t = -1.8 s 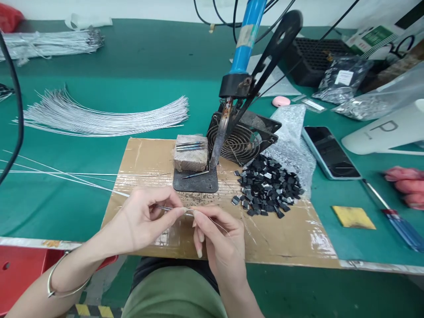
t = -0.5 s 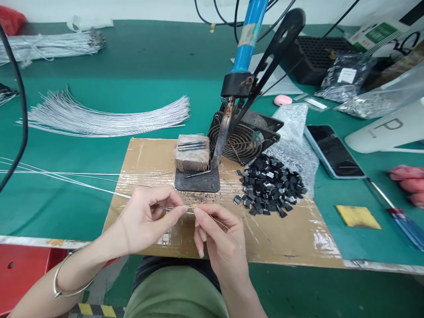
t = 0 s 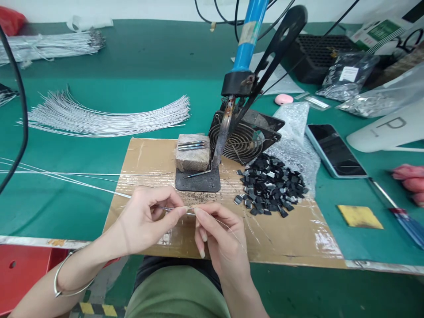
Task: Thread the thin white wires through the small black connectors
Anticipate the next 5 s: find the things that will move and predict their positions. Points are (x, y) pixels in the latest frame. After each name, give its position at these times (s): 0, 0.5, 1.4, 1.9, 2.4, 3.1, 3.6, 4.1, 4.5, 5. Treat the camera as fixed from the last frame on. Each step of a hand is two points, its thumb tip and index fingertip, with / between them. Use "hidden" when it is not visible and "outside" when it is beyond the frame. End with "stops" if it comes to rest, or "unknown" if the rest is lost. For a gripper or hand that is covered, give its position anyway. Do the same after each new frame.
left hand: (187, 208)/(180, 220) (186, 205)/(180, 216) (185, 204)/(181, 214) (184, 203)/(180, 214) (185, 201)/(181, 212) (184, 199)/(179, 210) (183, 200)/(180, 210) (183, 202)/(182, 212) (184, 205)/(185, 213) (183, 205)/(183, 214)
right hand: (199, 210)/(194, 215) (200, 211)/(193, 211) (200, 208)/(194, 211) (201, 205)/(195, 210) (205, 204)/(196, 203) (201, 207)/(193, 201) (198, 211)/(193, 206) (198, 210)/(193, 209) (200, 210)/(196, 213) (201, 210)/(195, 213)

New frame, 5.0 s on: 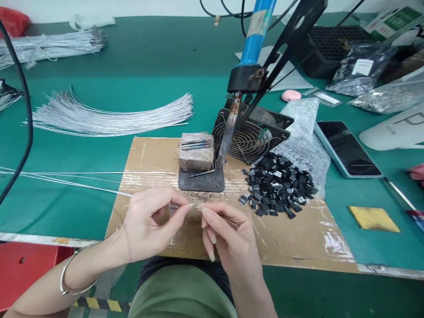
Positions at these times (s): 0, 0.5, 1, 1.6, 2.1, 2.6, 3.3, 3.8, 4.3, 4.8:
few thin white wires: (99, 189) (98, 189) (98, 190) (81, 182) (70, 178) (54, 179) stops
few thin white wires: hidden hidden hidden hidden hidden hidden (86, 135) (94, 145) (90, 174) (95, 182)
thin silver solder wire: (238, 230) (235, 229) (226, 228) (291, 220) (292, 226) (287, 227) (283, 225) (283, 227) (240, 236) (236, 235)
left hand: (186, 206)/(187, 214) (184, 204)/(185, 212) (183, 202)/(184, 211) (168, 186)/(166, 192) (163, 183)/(164, 185) (154, 129)/(158, 133) (138, 111)/(136, 118) (145, 118)/(144, 125) (144, 204)/(138, 215) (154, 214)/(150, 224)
right hand: (205, 210)/(198, 213) (204, 207)/(199, 210) (202, 208)/(197, 210) (315, 214)/(271, 202) (313, 214)/(272, 219) (316, 216)/(272, 221) (310, 214)/(271, 224) (306, 215)/(267, 223) (214, 224)/(205, 227) (201, 224)/(204, 240)

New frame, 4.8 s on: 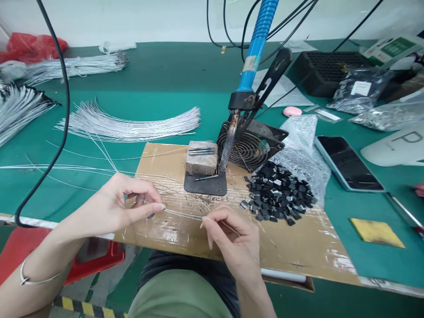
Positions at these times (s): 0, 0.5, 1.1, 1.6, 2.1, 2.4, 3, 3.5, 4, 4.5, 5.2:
few thin white wires: (119, 175) (117, 185) (139, 181) (134, 176) (131, 179) stops
thin silver solder wire: (235, 231) (237, 236) (235, 240) (252, 225) (235, 225) (232, 225) stops
left hand: (164, 206)/(160, 214) (168, 217)/(165, 212) (193, 221)/(191, 232) (196, 206)/(190, 215) (198, 202)/(192, 212) (197, 201)/(192, 211) (197, 201)/(194, 210) (198, 202)/(193, 212) (198, 203)/(192, 213) (196, 202)/(193, 211) (196, 201)/(194, 209)
right hand: (204, 219)/(206, 234) (207, 222)/(208, 238) (204, 225)/(204, 240) (238, 205)/(219, 212) (208, 205)/(203, 210) (209, 205)/(202, 212) (206, 206)/(201, 203) (207, 206)/(202, 206) (207, 206)/(200, 207) (208, 206)/(201, 204) (209, 205)/(202, 204)

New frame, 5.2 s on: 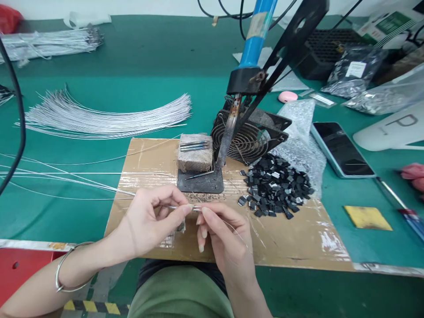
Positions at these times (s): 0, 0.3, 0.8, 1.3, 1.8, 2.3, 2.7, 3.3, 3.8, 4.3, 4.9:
few thin white wires: (106, 186) (106, 186) (105, 187) (105, 188) (105, 189) (105, 187) (106, 187) (105, 187) (102, 188) (90, 170) (70, 192)
thin silver solder wire: (234, 230) (234, 227) (230, 227) (226, 226) (228, 229) (235, 229) (238, 230) (232, 230) (229, 225) (292, 224) (287, 224)
left hand: (191, 207)/(188, 215) (188, 207)/(187, 215) (189, 205)/(187, 215) (190, 204)/(187, 214) (191, 203)/(187, 211) (192, 207)/(188, 216) (191, 207)/(188, 216) (189, 204)/(186, 214) (186, 203)/(184, 212) (166, 182)/(165, 189) (162, 143)/(160, 140)
right hand: (206, 211)/(198, 210) (205, 208)/(199, 211) (205, 207)/(200, 211) (205, 207)/(198, 213) (201, 209)/(197, 206) (203, 210)/(200, 213) (203, 210)/(200, 213) (203, 209)/(199, 209) (218, 207)/(202, 204) (317, 213)/(275, 201) (308, 213)/(272, 207)

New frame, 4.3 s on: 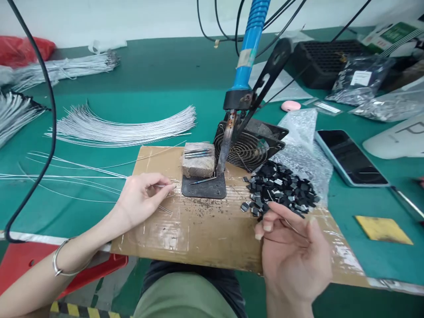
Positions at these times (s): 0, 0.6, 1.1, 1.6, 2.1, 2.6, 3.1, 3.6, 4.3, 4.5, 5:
few thin white wires: (106, 173) (87, 193) stops
few thin white wires: hidden hidden hidden hidden (119, 146) (117, 145) (111, 157) (125, 186) (130, 197) (137, 202) (127, 185)
thin silver solder wire: (293, 229) (288, 229) (288, 230) (288, 230) (288, 232) (286, 230) (282, 231) (246, 243) (240, 239) (239, 242) (246, 225)
left hand: (172, 186)/(170, 192) (169, 150)/(167, 147) (165, 133)/(165, 139) (170, 138)/(168, 138) (168, 136)/(167, 137) (162, 127)/(165, 129) (158, 153)/(158, 159) (184, 217)/(176, 226) (191, 226)/(192, 231) (201, 233)/(205, 240) (202, 214)/(195, 223)
right hand: (317, 219)/(276, 207) (308, 218)/(273, 212) (302, 219)/(273, 218) (301, 219)/(272, 221) (299, 219)/(271, 221) (297, 218)/(269, 221) (291, 218)/(265, 222) (211, 227)/(210, 234) (213, 228)/(214, 239) (214, 230)/(215, 243) (269, 212)/(226, 213)

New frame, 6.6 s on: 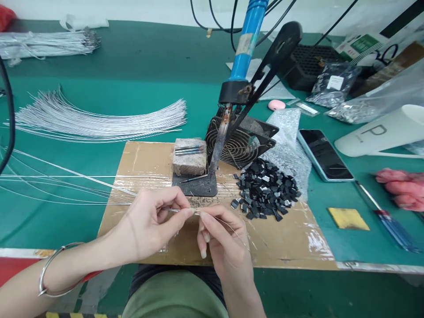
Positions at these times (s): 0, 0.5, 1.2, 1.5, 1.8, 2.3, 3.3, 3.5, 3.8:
few thin white wires: (106, 185) (106, 184) (105, 186) (104, 186) (104, 187) (105, 189) (103, 194) (102, 194) (102, 191)
left hand: (193, 209)/(187, 221) (190, 208)/(188, 218) (191, 208)/(188, 217) (189, 207)/(188, 217) (190, 208)/(189, 217) (192, 208)/(190, 217) (190, 204)/(188, 212) (190, 204)/(188, 212) (189, 207)/(189, 216)
right hand: (204, 216)/(200, 217) (205, 211)/(201, 216) (206, 210)/(200, 215) (206, 209)/(201, 216) (206, 209)/(201, 216) (205, 209)/(200, 217) (202, 210)/(197, 209) (203, 210)/(198, 210) (204, 212)/(200, 213)

